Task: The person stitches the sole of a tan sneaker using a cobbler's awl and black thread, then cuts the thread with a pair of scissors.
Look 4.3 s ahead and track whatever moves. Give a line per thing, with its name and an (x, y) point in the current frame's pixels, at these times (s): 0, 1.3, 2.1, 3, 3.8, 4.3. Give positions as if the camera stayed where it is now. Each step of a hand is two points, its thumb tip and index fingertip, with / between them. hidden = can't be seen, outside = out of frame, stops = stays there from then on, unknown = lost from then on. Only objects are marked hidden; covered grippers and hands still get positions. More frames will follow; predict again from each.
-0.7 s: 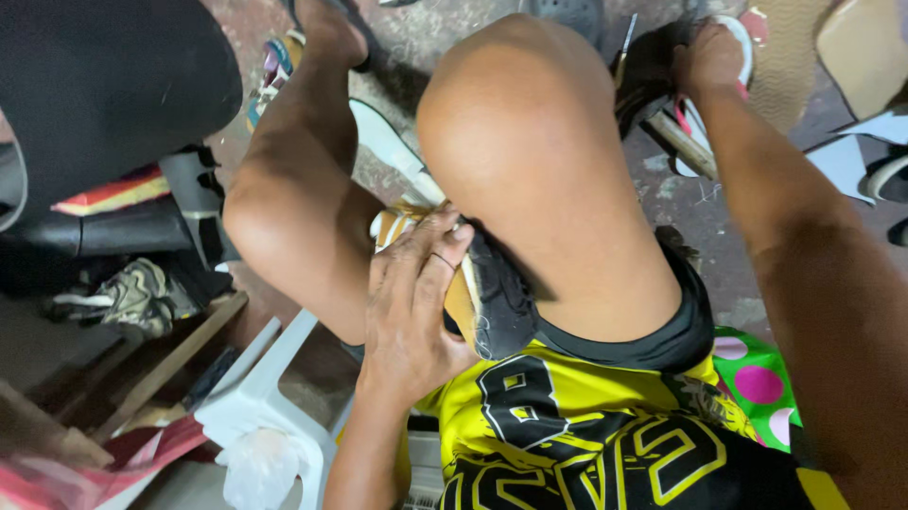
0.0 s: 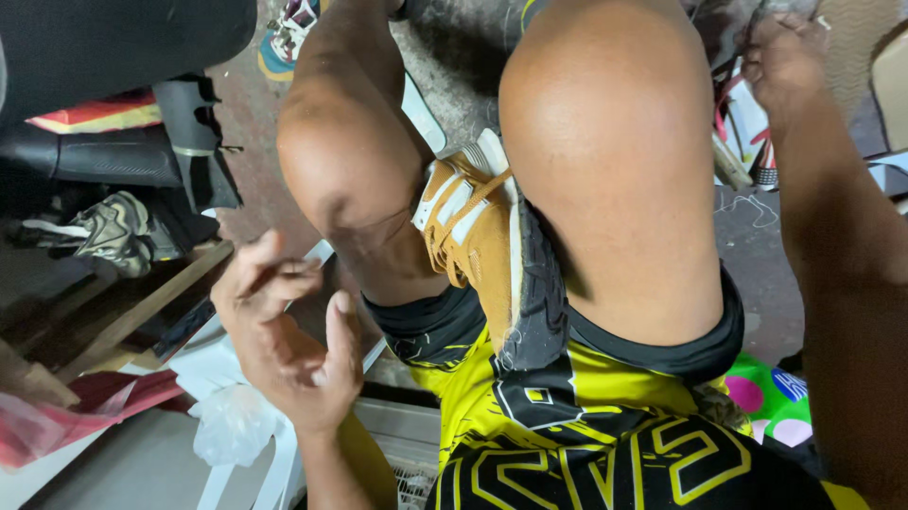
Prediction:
tan sneaker with black sole: (494, 252) (471, 294) (460, 318) (469, 311) (460, 316) (460, 307)
large metal scissors: hidden (669, 334) (763, 246) (684, 312) (688, 300) (696, 333)
left hand: (368, 308)/(343, 297) (461, 367)/(472, 356) (451, 368)/(445, 320) (475, 341)/(453, 333) (465, 358)/(449, 349) (461, 347)/(431, 334)
right hand: (754, 17)/(759, 14) (713, 426)/(755, 408) (732, 362)/(763, 322) (727, 413)/(750, 371) (765, 380)/(813, 378) (739, 416)/(788, 391)

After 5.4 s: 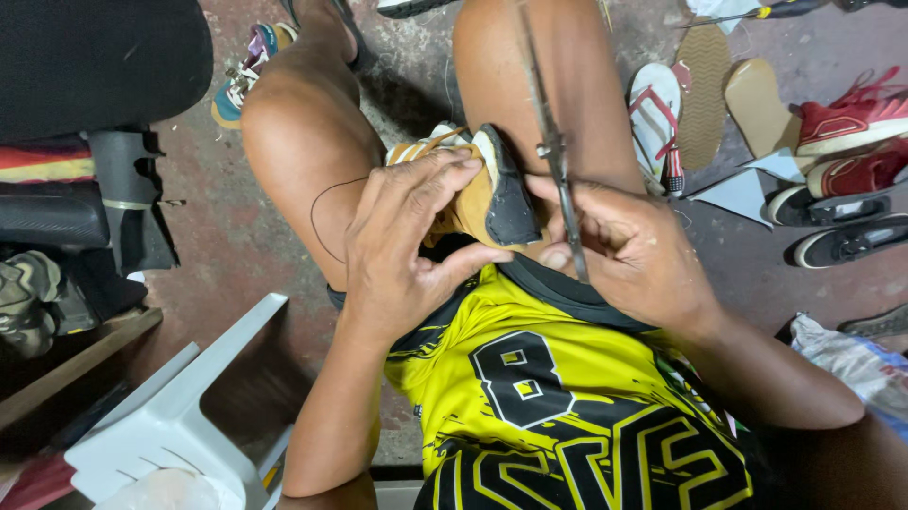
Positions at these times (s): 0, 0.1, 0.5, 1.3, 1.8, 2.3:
tan sneaker with black sole: (468, 191) (457, 193) (384, 252) (465, 172) (475, 136) (476, 120)
large metal scissors: (553, 149) (542, 156) (454, 218) outside outside outside
left hand: (511, 258)/(464, 162) (500, 258)/(451, 165) (359, 303)/(344, 215) (282, 224)/(274, 173) (438, 283)/(381, 223) (462, 300)/(418, 269)
right hand: (550, 251)/(534, 188) (541, 257)/(525, 208) (470, 312)/(486, 300) (528, 100)/(496, 39) (559, 6)/(501, 4) outside

